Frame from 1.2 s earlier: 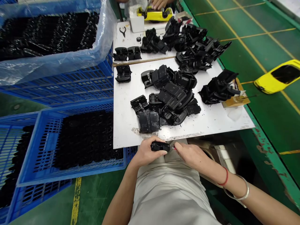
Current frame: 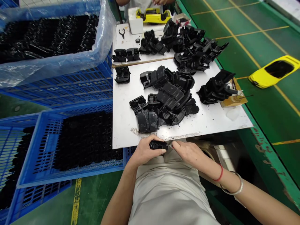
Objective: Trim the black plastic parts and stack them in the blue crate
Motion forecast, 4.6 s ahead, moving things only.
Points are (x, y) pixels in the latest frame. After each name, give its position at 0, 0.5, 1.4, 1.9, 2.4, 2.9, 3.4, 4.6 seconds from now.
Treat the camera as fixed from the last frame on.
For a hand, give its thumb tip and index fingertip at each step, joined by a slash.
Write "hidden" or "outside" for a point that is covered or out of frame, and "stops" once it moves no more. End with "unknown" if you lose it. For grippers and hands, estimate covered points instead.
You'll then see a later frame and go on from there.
right hand: (179, 146)/(176, 149) (178, 146)/(175, 149) (176, 146)/(175, 150) (176, 146)/(174, 149) (178, 146)/(175, 149) (175, 146)/(174, 148) (175, 145)/(173, 148) (173, 150)/(179, 153)

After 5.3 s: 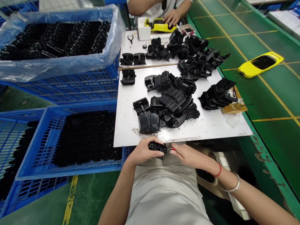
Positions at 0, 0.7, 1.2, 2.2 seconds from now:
black plastic molded part: (157, 148) (158, 148) (158, 147) (155, 153)
red-handled trimming knife: (174, 149) (172, 149) (175, 151) (182, 149)
left hand: (165, 153)/(163, 146) (164, 154)/(163, 146) (164, 153)/(162, 145) (157, 152)/(156, 149)
right hand: (170, 151)/(177, 155) (169, 152)/(175, 155) (173, 151)/(176, 154) (177, 147)/(180, 154)

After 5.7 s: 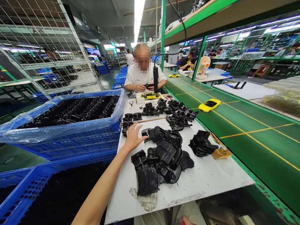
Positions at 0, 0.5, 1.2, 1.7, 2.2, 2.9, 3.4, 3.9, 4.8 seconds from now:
black plastic molded part: (156, 134) (159, 133) (161, 209) (172, 224) (169, 216) (170, 212) (171, 214) (171, 217) (171, 218)
red-handled trimming knife: hidden hidden outside (191, 224) (194, 218) (190, 218) (189, 218) stops
left hand: (146, 136)/(142, 127) (161, 139)/(157, 124) outside/(156, 180) outside/(168, 195) (177, 221)/(171, 202) (180, 224)/(174, 206) (180, 224)/(174, 206) outside/(175, 208) outside/(175, 209)

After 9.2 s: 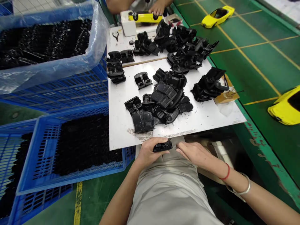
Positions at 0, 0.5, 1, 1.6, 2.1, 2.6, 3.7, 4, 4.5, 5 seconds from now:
black plastic molded part: (163, 146) (162, 146) (162, 146) (162, 146) (163, 147) (162, 147) (168, 152) (168, 162) (156, 145) (155, 146)
red-handled trimming knife: (177, 147) (177, 147) (178, 147) (179, 147) (177, 148) (176, 149) (186, 160) (183, 159) (176, 145) (171, 145)
left hand: (170, 152)/(168, 141) (170, 152)/(168, 141) (170, 152)/(168, 141) (170, 152)/(168, 142) (170, 153)/(168, 142) (169, 153)/(168, 142) (174, 170)/(165, 143) (173, 173)/(168, 139) (162, 150)/(158, 140) (162, 152)/(160, 142)
right hand: (177, 149)/(182, 153) (178, 149)/(182, 153) (178, 149)/(183, 153) (178, 149)/(183, 153) (175, 149)/(180, 152) (178, 149)/(181, 153) (172, 146)/(170, 144) (170, 154)/(165, 149) (176, 146)/(173, 147) (176, 144)/(170, 145)

